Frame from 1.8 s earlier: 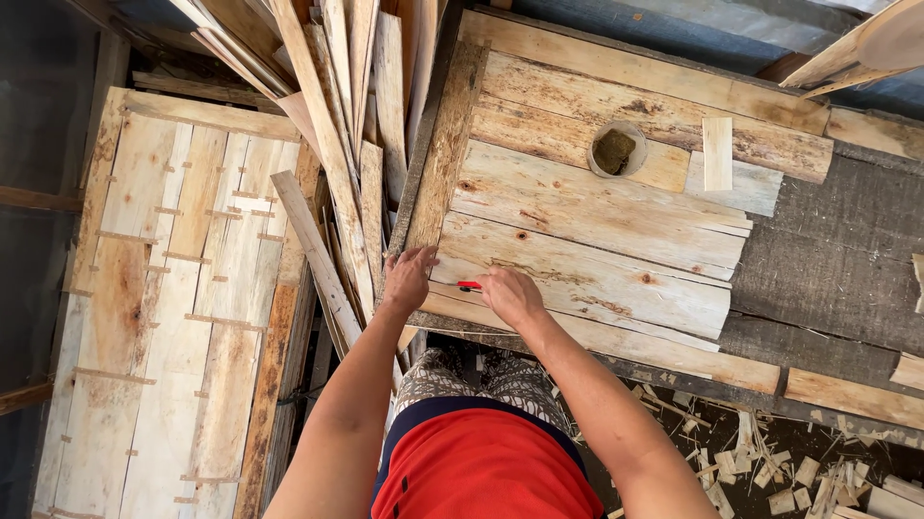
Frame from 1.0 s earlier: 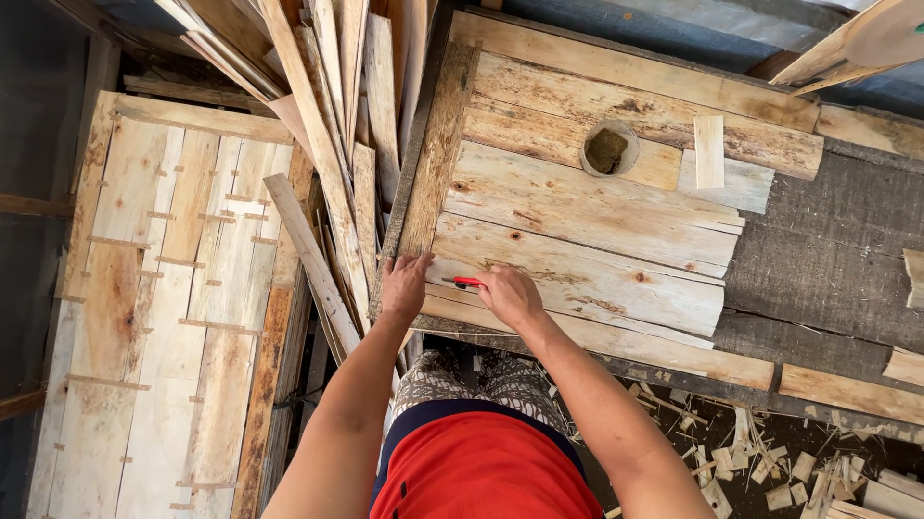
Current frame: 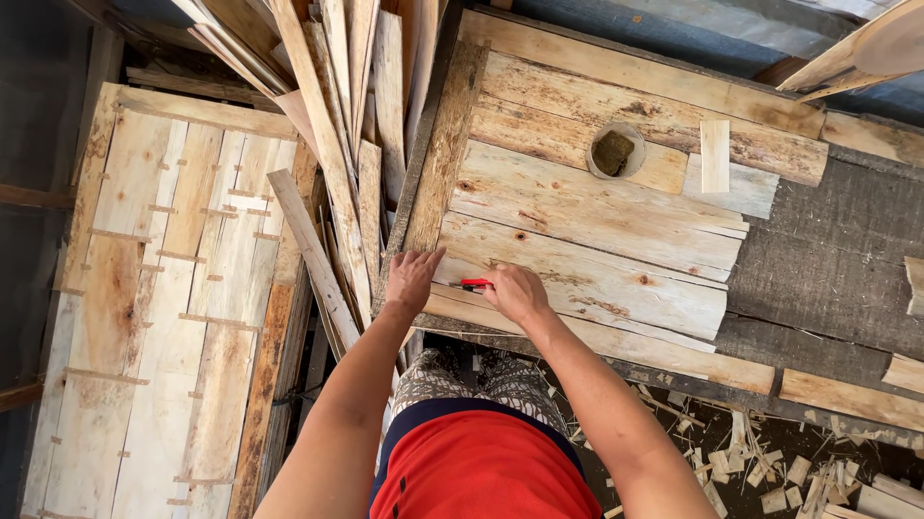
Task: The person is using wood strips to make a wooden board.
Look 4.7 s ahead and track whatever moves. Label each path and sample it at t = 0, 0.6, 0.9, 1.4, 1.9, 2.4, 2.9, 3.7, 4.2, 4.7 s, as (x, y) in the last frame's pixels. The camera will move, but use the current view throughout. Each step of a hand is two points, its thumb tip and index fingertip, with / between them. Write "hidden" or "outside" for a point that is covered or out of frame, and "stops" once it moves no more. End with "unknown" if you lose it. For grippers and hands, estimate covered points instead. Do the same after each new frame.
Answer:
red utility knife: (476, 283) (490, 285) (493, 287) (493, 288) (494, 290) (502, 291) (502, 291) (502, 290) (500, 267) (500, 266)
left hand: (417, 274)/(441, 243) (422, 279)/(438, 276) (438, 283)/(445, 279) (450, 290)/(451, 283) (446, 288)/(449, 288) (440, 281)/(443, 278) (435, 277)/(438, 274) (425, 272)/(424, 270) (434, 282)/(429, 278) (434, 280)/(431, 278)
right hand: (489, 290)/(487, 286) (500, 291)/(495, 282) (501, 293)/(497, 285) (499, 295)/(497, 286) (501, 297)/(497, 290) (507, 298)/(505, 288) (507, 297)/(507, 287) (507, 295)/(506, 287) (509, 274)/(506, 262) (512, 276)/(508, 262)

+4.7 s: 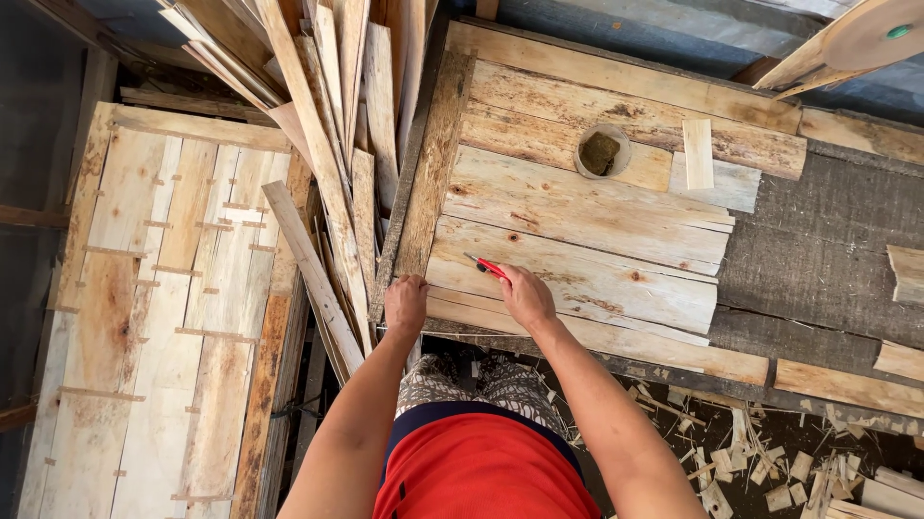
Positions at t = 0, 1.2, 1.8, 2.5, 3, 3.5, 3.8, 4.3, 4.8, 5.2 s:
red utility knife: (491, 268) (542, 274) (683, 272) (721, 287) (729, 328) stops
roll of brown paper tape: (881, 35) (881, 35) (881, 35) (881, 35) (881, 35) (881, 35) (911, 79) (822, 89) (813, 93) (814, 94)
long curled strip of paper tape: hidden hidden hidden hidden hidden hidden hidden (713, 214) (676, 158) (681, 154)
left hand: (427, 286)/(424, 285) (519, 300)/(517, 300) (634, 292)/(632, 291) (674, 268)/(666, 262) (695, 227)/(686, 231) (706, 211)/(693, 217) (720, 211)/(707, 216) (724, 174)/(712, 171) (710, 202)/(697, 212) (703, 205)/(689, 213)
right hand: (503, 279)/(499, 266) (545, 285)/(546, 275) (674, 286)/(676, 274) (725, 274)/(737, 262) (774, 169)/(781, 150) (783, 155)/(794, 131) (796, 151)/(808, 125) (712, 227)/(708, 234) (786, 151)/(789, 133) (802, 148)/(818, 116)

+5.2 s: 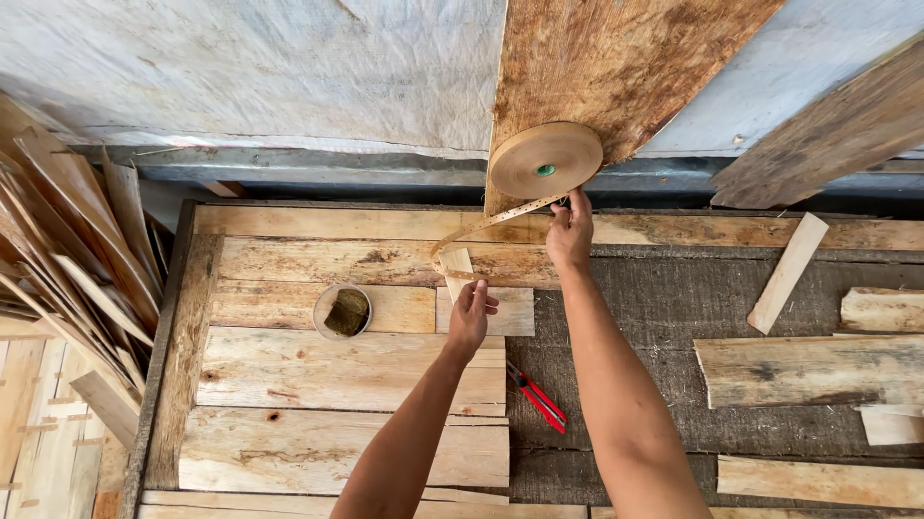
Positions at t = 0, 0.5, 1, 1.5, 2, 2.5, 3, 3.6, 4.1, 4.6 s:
long curled strip of paper tape: (453, 236) (498, 256) (500, 253) (495, 260) (500, 273) (506, 286) (515, 287) (510, 285) (514, 288) (517, 296)
left hand: (482, 281)/(488, 285) (463, 264)/(479, 262) (488, 286)/(489, 289) (452, 246)/(485, 240) (506, 288)/(480, 311) (523, 258)/(519, 235) (519, 236)/(521, 234) (511, 260)/(508, 267) (541, 231)/(535, 217) (538, 221)/(532, 203)
right hand: (565, 210)/(570, 178) (515, 302)/(508, 305) (562, 221)/(586, 211) (521, 278)/(508, 275) (549, 215)/(568, 212) (526, 232)/(529, 233) (532, 240)/(527, 228) (529, 251)/(528, 242) (552, 198)/(558, 200) (552, 200)/(554, 203)

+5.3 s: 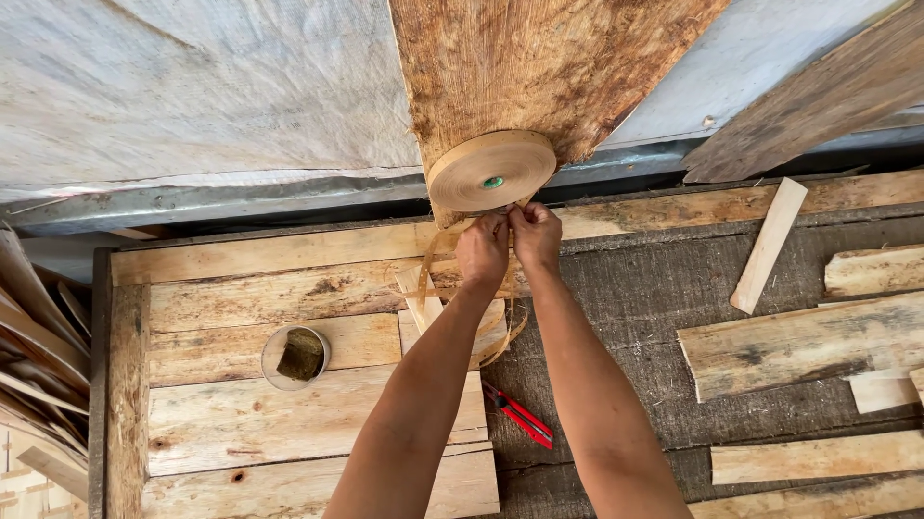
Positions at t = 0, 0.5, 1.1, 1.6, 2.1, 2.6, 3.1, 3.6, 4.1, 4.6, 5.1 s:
long curled strip of paper tape: (492, 307) (483, 316) (454, 331) (478, 368) (460, 380) (464, 383) (458, 387) (471, 383) stops
short strip of paper tape: hidden hidden hidden hidden hidden hidden (356, 454) (370, 485) (361, 486) (400, 437) (369, 421)
left hand: (505, 223)/(504, 223) (506, 245)/(500, 240) (482, 354)/(477, 323) (471, 393)/(469, 392) (466, 418)/(467, 421) (421, 426)/(422, 426) (458, 439)/(456, 440) (447, 446)/(449, 432) (433, 445)/(428, 416) (381, 444)/(397, 435) (348, 443)/(361, 447)
right hand: (509, 205)/(511, 213) (514, 229)/(522, 218) (492, 333)/(493, 329) (489, 380)/(479, 395) (485, 416)/(479, 393) (479, 423)/(482, 417) (462, 438)/(466, 435) (494, 428)/(489, 410) (439, 448)/(433, 441) (413, 414)/(415, 411) (358, 437)/(357, 442)

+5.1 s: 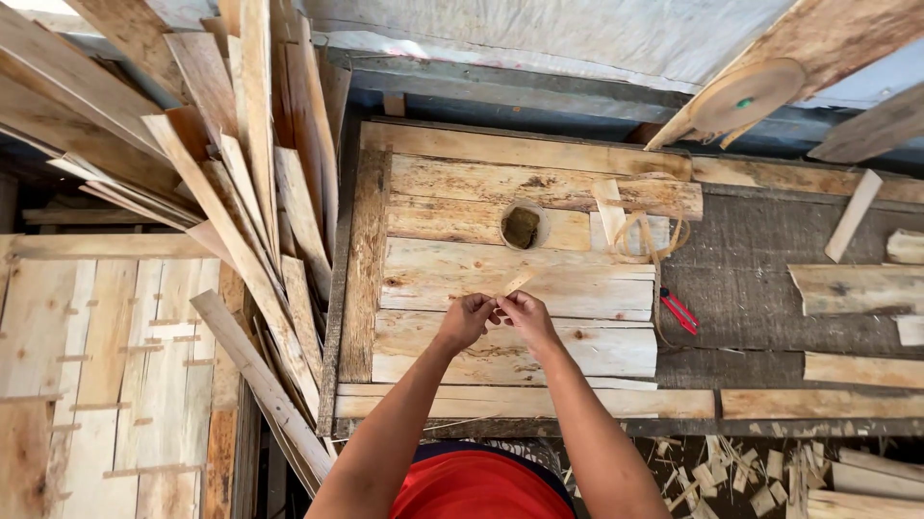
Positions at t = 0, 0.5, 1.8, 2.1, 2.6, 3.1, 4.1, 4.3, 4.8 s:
short strip of paper tape: (513, 285) (510, 262) (504, 229) (504, 231) (493, 243) (482, 268) (468, 292) stops
left hand: (495, 300)/(498, 310) (478, 296)/(481, 303) (495, 242)/(488, 262) (494, 246)/(490, 269) (486, 265)/(485, 293) (470, 292)/(469, 321) (446, 346)/(442, 371) stops
right hand: (500, 299)/(496, 304) (509, 273)/(509, 270) (489, 241)/(536, 221) (486, 241)/(532, 222) (485, 244)/(526, 225) (483, 242)/(520, 228) (492, 227)/(517, 227) (493, 228)/(515, 228) (496, 223)/(520, 222)

